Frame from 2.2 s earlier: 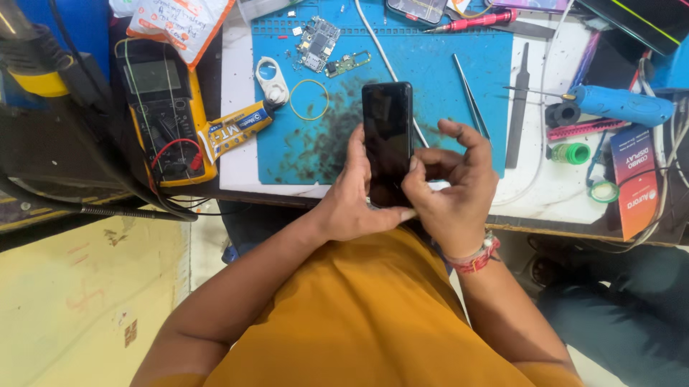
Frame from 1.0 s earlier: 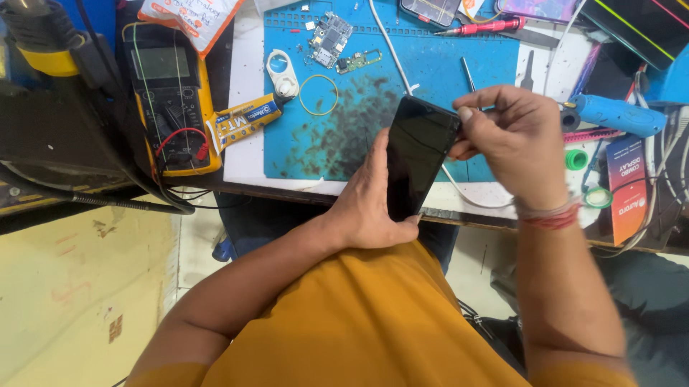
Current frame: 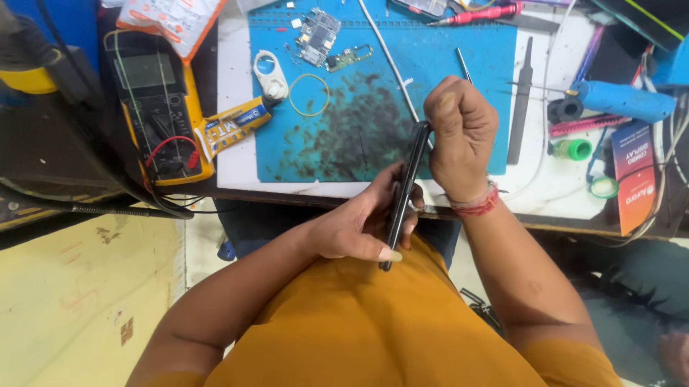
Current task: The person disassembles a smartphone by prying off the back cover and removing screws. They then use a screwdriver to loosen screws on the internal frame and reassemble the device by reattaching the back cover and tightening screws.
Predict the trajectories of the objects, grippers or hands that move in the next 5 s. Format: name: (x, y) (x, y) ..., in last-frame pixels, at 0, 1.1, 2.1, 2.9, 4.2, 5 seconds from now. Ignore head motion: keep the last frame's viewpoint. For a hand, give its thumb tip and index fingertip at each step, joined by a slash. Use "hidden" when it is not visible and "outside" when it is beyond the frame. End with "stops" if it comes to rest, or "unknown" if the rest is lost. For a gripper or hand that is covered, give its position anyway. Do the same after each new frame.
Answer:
black smartphone body: (405, 196) (395, 227) (379, 187) (344, 156) (351, 165) (368, 182)
dark phone back cover: (409, 196) (398, 227) (393, 188) (362, 149) (360, 154) (368, 183)
left hand: (388, 256)/(416, 165) (404, 205)/(425, 200) (370, 164)/(396, 166) (331, 134)/(334, 79) (299, 128)/(330, 81) (308, 119)/(373, 108)
right hand: (446, 99)/(436, 127) (427, 142)/(430, 159) (438, 158)/(427, 140) (367, 207)/(380, 160) (362, 212)/(376, 165) (403, 140)/(406, 111)

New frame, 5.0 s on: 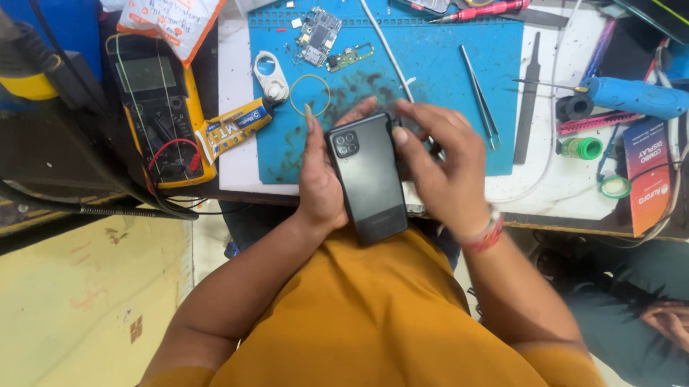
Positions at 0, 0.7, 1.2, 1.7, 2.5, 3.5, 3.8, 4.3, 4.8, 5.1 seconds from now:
black smartphone body: (367, 180) (323, 156) (336, 159) (334, 164) (344, 180) (350, 173) (360, 166) (373, 161) (370, 164) (357, 159)
dark phone back cover: (367, 180) (335, 150) (352, 140) (348, 142) (412, 116) (458, 86) stops
red precision screwdriver: (484, 11) (484, 11) (484, 11) (484, 11) (484, 11) (484, 11) (484, 11) (488, 20) (491, 28) (538, 35)
small black SIM tray: (396, 121) (356, 71) stops
white charging cable: (412, 102) (412, 102) (412, 102) (412, 102) (412, 102) (412, 102) (412, 102) (456, 139) (463, 162) (463, 162)
left hand: (305, 116)/(371, 104) (261, 97)/(325, 80) (300, 118)/(340, 98) (302, 125)/(338, 100) (278, 121)/(353, 105) (254, 119)/(368, 102) (360, 153)/(359, 127) (384, 167)/(396, 128) (382, 195)/(371, 119) (368, 193)/(356, 135)
right hand: (401, 135)/(404, 106) (358, 127)/(367, 89) (352, 186)/(341, 156) (352, 181)/(342, 156) (423, 101)/(425, 87) (394, 205)/(380, 200) (398, 195)/(391, 186) (454, 139)/(454, 128) (526, 36)/(517, 31) (561, 48)/(556, 45)

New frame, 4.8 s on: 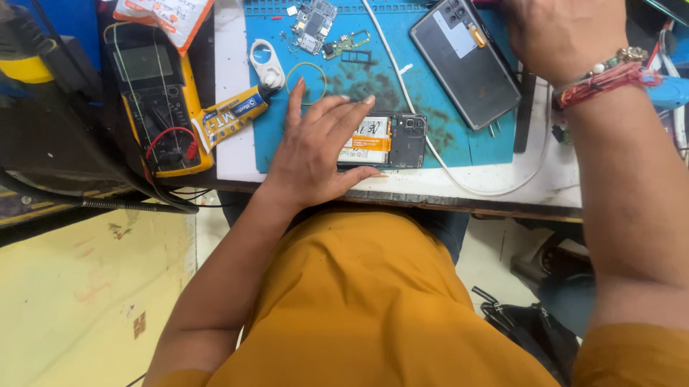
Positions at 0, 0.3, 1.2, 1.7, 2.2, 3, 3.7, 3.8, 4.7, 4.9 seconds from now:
black smartphone body: (366, 141) (353, 136) (372, 123) (372, 123) (372, 123) (347, 122) (323, 126) (325, 124) (336, 119) (338, 117)
red precision screwdriver: (491, 2) (539, 6) (584, 32) outside (510, 109) (375, 88) (352, 95) (359, 87) (351, 59) (347, 59)
left hand: (380, 177)/(368, 99) (366, 176)/(353, 116) (519, 94)/(514, 15) (535, 34)/(537, 22) outside (378, 159)/(353, 83) (359, 157)/(337, 97) stops
right hand: (527, 12)/(518, 8) (563, 23)/(558, 20) outside/(637, 2) outside (530, 99)/(563, 76) (418, 76)/(439, 57) (374, 94)/(390, 71) (379, 90)/(413, 66) (367, 69)/(370, 50) (370, 72)/(377, 49)

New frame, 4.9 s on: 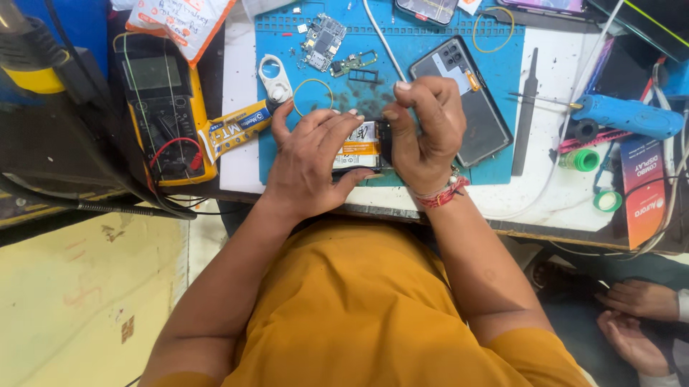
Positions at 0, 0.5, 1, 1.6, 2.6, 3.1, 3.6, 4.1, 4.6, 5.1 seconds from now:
black smartphone body: (357, 144) (356, 142) (352, 143) (353, 147) (370, 147) (376, 149) (371, 150) (382, 146) (362, 154) (365, 148)
red precision screwdriver: (392, 102) (385, 103) (393, 97) (396, 90) (442, 115) (429, 117) (426, 116) (438, 112) (437, 109) (428, 111)
left hand: (372, 176)/(359, 121) (386, 173)/(369, 147) (383, 175)/(368, 149) (382, 175)/(368, 152) (387, 122)/(383, 121) (384, 125)/(379, 125) (387, 124)/(382, 122) (390, 112)/(380, 112) (418, 75)/(426, 56) (395, 179)/(381, 116)
right hand: (391, 102)/(400, 83) (402, 100)/(394, 83) (393, 103)/(398, 76) (386, 109)/(411, 73) (447, 121)/(479, 100) (430, 112)/(448, 100) (436, 106)/(447, 92) (452, 116)/(459, 92) (441, 115)/(456, 92) (445, 106)/(449, 84)

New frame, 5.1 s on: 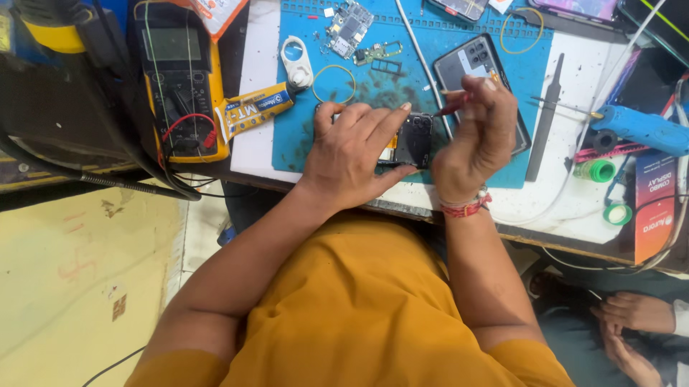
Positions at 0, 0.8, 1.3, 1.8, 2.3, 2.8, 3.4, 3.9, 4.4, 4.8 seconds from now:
black smartphone body: (385, 140) (382, 142) (379, 133) (367, 129) stops
red precision screwdriver: (453, 106) (455, 103) (479, 105) (471, 125) (455, 147) (445, 155) (444, 161) (455, 158) (451, 158) (438, 154)
left hand: (411, 173)/(405, 108) (411, 172)/(403, 108) (411, 167)/(400, 106) (405, 164)/(397, 140) stops
right hand: (471, 103)/(480, 80) (471, 97)/(499, 65) (493, 105)/(532, 83) (483, 130)/(518, 111) (462, 154)/(492, 138) (453, 165)/(463, 151) (435, 157)/(453, 165) (464, 166)/(492, 154) (460, 164)/(483, 151) (434, 152)/(449, 149)

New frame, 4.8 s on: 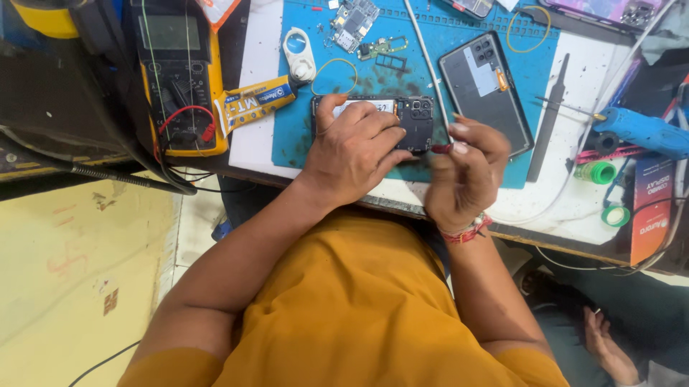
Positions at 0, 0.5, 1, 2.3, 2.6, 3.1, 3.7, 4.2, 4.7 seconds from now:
red precision screwdriver: (444, 148) (448, 135) (454, 132) (454, 128) (469, 121) (439, 124) (395, 132) (403, 132) (403, 131)
left hand: (405, 156)/(401, 135) (401, 145)/(389, 86) (399, 146)/(381, 85) (406, 152)/(391, 120) (406, 154)/(397, 121) (400, 150)/(393, 127) (391, 145)/(390, 127) stops
right hand: (439, 146)/(454, 143) (456, 136)/(467, 121) (462, 129)/(477, 109) (468, 129)/(480, 106) (480, 127)/(511, 104) (449, 132)/(477, 108) (400, 127)/(401, 118) (420, 117)/(416, 107) (421, 125)/(418, 108)

